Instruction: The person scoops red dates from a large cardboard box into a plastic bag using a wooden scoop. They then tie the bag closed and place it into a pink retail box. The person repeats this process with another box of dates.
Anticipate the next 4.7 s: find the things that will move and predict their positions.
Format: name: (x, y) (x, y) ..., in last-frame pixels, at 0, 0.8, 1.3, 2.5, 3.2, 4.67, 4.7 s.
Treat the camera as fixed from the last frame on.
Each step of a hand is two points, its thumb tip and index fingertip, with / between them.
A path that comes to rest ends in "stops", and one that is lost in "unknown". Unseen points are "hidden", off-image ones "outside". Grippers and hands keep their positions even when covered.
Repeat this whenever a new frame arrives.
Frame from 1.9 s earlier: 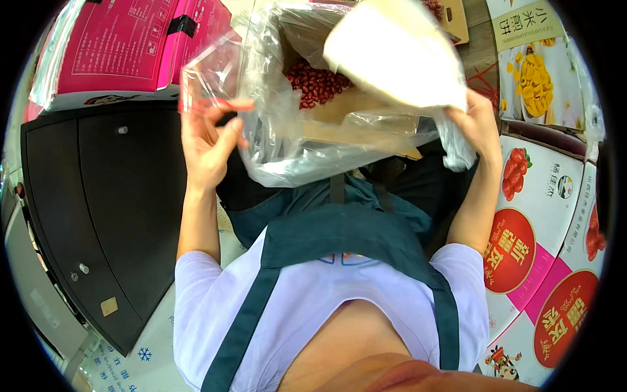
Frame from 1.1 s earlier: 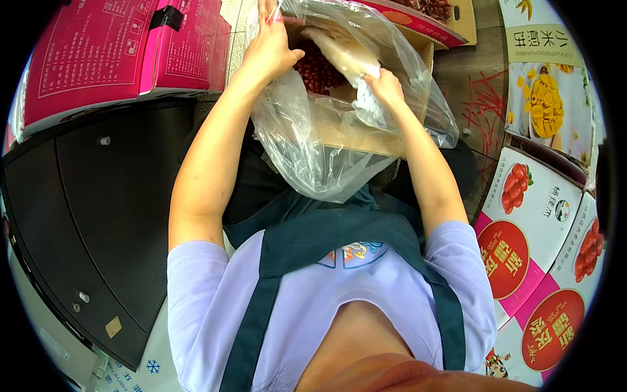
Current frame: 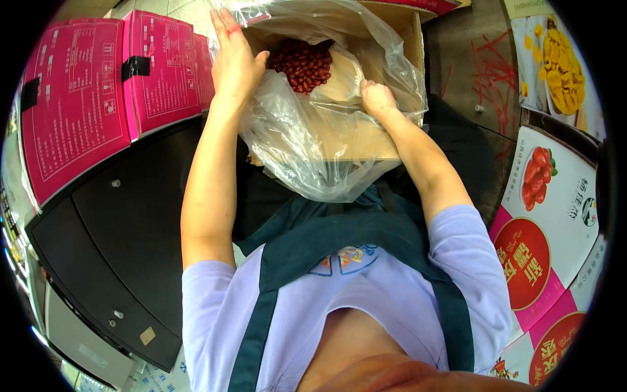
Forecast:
cream-colored scoop: (338, 76) (344, 78) (338, 79) (357, 70) (369, 56) (343, 85) (342, 85)
small clear plastic bag: (240, 20) (262, 65) (263, 55) (361, 3) (251, 72) (313, 80) (312, 80)
large clear plastic liner bag: (323, 108) (323, 108) (311, 87) (307, 81) stops
left hand: (266, 51)/(227, 13) (292, 78)/(267, 64) (295, 78)/(289, 53) (307, 80)/(315, 35) (274, 115)/(269, 105) (307, 85)/(309, 53) (306, 87)/(308, 54)
right hand: (369, 92)/(369, 88) (372, 93)/(373, 89) (365, 94)/(368, 93) (385, 90)/(383, 78) (394, 92)/(397, 82) (387, 118)/(393, 113) (386, 120)/(392, 115)

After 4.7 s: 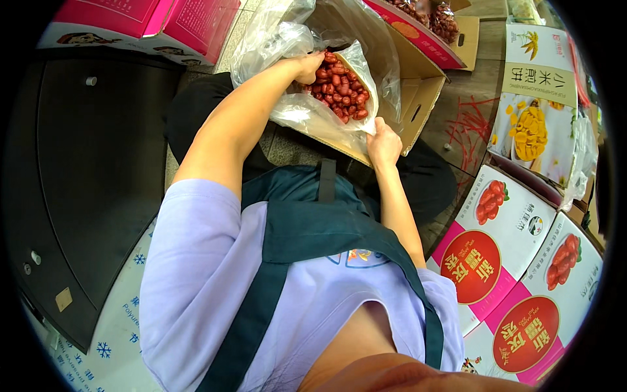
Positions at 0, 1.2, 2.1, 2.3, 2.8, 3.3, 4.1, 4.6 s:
small clear plastic bag: (315, 74) (316, 77) (307, 45) (306, 40) (358, 40) outside (395, 3) hidden
left hand: (309, 77)/(322, 52) (303, 84)/(324, 58) (284, 40)/(296, 11) (281, 36)/(292, 9) (338, 27)/outside unknown
right hand: (370, 130)/(376, 127) (370, 129)/(381, 127) (353, 101)/(359, 102) (368, 110)/(369, 109) (340, 110)/(347, 113) (334, 109)/(340, 111) (337, 109)/(343, 111) (341, 121)/(341, 120)

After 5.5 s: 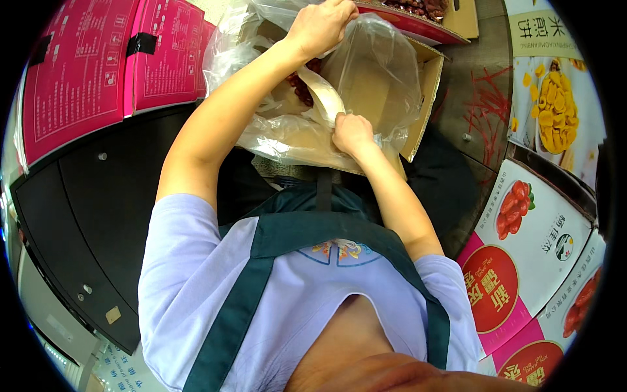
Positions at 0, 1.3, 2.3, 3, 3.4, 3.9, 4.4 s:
cream-colored scoop: (321, 93) (343, 96) (339, 108) (343, 99) (340, 103) (348, 102) (346, 104)
large clear plastic liner bag: (318, 78) (303, 87) (307, 115) (301, 98) stops
left hand: (353, 16)/(353, 13) (334, 133)/(321, 128) (354, 175)/(359, 175) (318, 110)/(314, 98) (310, 101)/(304, 93) (333, 118)/(343, 107) (325, 102)/(333, 102)
right hand: (339, 128)/(343, 124) (355, 108)/(364, 110) (351, 117)/(358, 122) (355, 120)/(363, 119) (359, 119)/(364, 118) stops

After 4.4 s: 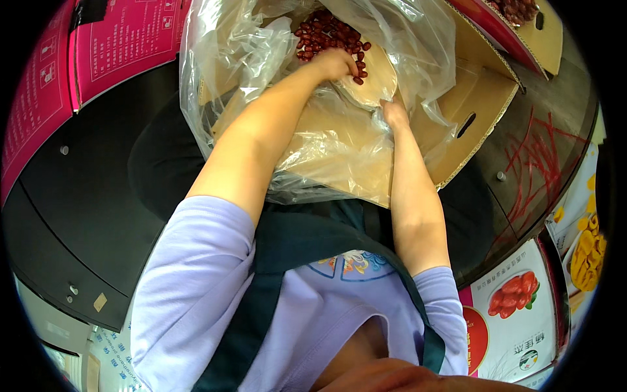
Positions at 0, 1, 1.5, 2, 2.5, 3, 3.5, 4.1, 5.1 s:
cream-colored scoop: (370, 76) (368, 78) (360, 122) stops
single red date: hidden (360, 74) (404, 71) (388, 134) (412, 147) (402, 155) (409, 169) stops
left hand: (345, 70)/(354, 71) (357, 76)/(358, 69) (411, 93)/(378, 67) (380, 172)/(412, 125) (384, 143)/(397, 129) (374, 147)/(385, 131) (392, 190)/(413, 158) (394, 183)/(413, 155) (394, 169)/(413, 143)
right hand: (381, 100)/(389, 94) (377, 100)/(389, 93) (423, 66)/(391, 57) (419, 126)/(383, 111) (439, 137)/(408, 131) (431, 138)/(393, 135) (439, 155)/(398, 140) (438, 156)/(401, 136) (437, 160)/(404, 143)

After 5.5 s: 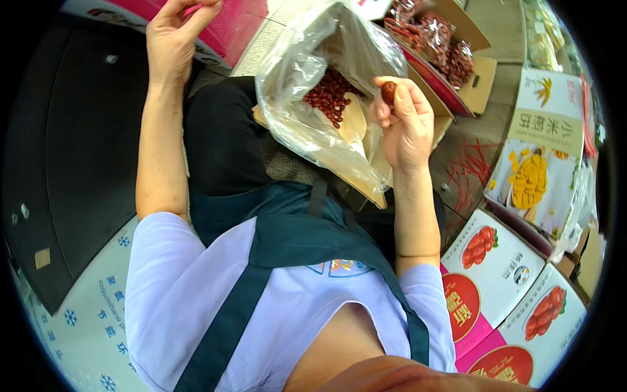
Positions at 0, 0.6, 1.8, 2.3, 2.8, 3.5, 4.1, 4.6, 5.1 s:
cream-colored scoop: (351, 120) (351, 120) (351, 120) (351, 120) (351, 120) (351, 120) (351, 120) (352, 119) (337, 121)
large clear plastic liner bag: (328, 93) (328, 93) (328, 93) (328, 93) (328, 93) (328, 93) (328, 93) (328, 93) (315, 104)
single red date: (389, 92) (393, 95) (411, 95) (408, 96) (404, 98) (401, 97) hidden hidden hidden
left hand: (209, 10)/(212, 4) (174, 52)/(163, 52) (396, 90)/(401, 76) (405, 95)/(406, 87) (401, 94)/(402, 89) (396, 88)/(401, 89) (137, 110)/(135, 110) (343, 71)/(345, 55) (318, 82)/(324, 48)
right hand: (401, 88)/(381, 82) (402, 92)/(388, 84) (419, 101)/(411, 84) (413, 101)/(407, 85) (411, 101)/(405, 87) (407, 101)/(402, 86) (380, 96)/(380, 92) (351, 135)/(361, 135) (346, 148)/(351, 143)

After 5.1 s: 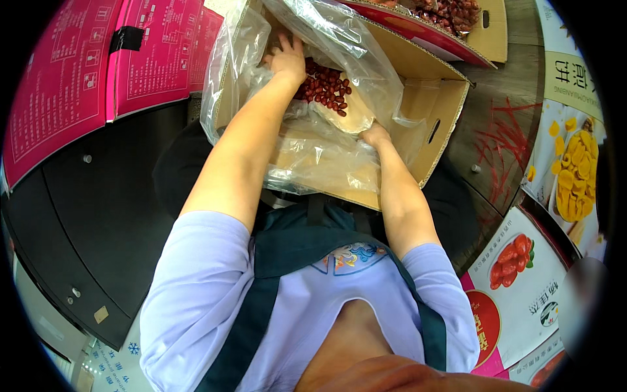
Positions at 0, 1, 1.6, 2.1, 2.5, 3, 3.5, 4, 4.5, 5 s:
cream-colored scoop: (345, 104) hidden (346, 94) (352, 95) (349, 119) (342, 107) (340, 108) (337, 105) (356, 103) (383, 95)
small clear plastic bag: hidden hidden hidden hidden outside outside outside outside (479, 22) (312, 116)
large clear plastic liner bag: (309, 98) (311, 108) (286, 105) (291, 106) (309, 96) stops
left hand: (302, 73)/(293, 36) (308, 95)/(316, 91) (271, 24)/(270, 11) (281, 85)/(308, 56) (342, 99)/(350, 86) outside outside outside unknown
right hand: (361, 131)/(367, 123) (363, 114)/(366, 109) (375, 124)/(379, 117) (381, 133)/(388, 125) (374, 143)/(381, 143) (368, 147)/(372, 140) (368, 147)/(371, 139) (366, 141)/(369, 135) (382, 141)/(385, 134) (393, 134)/(397, 128)

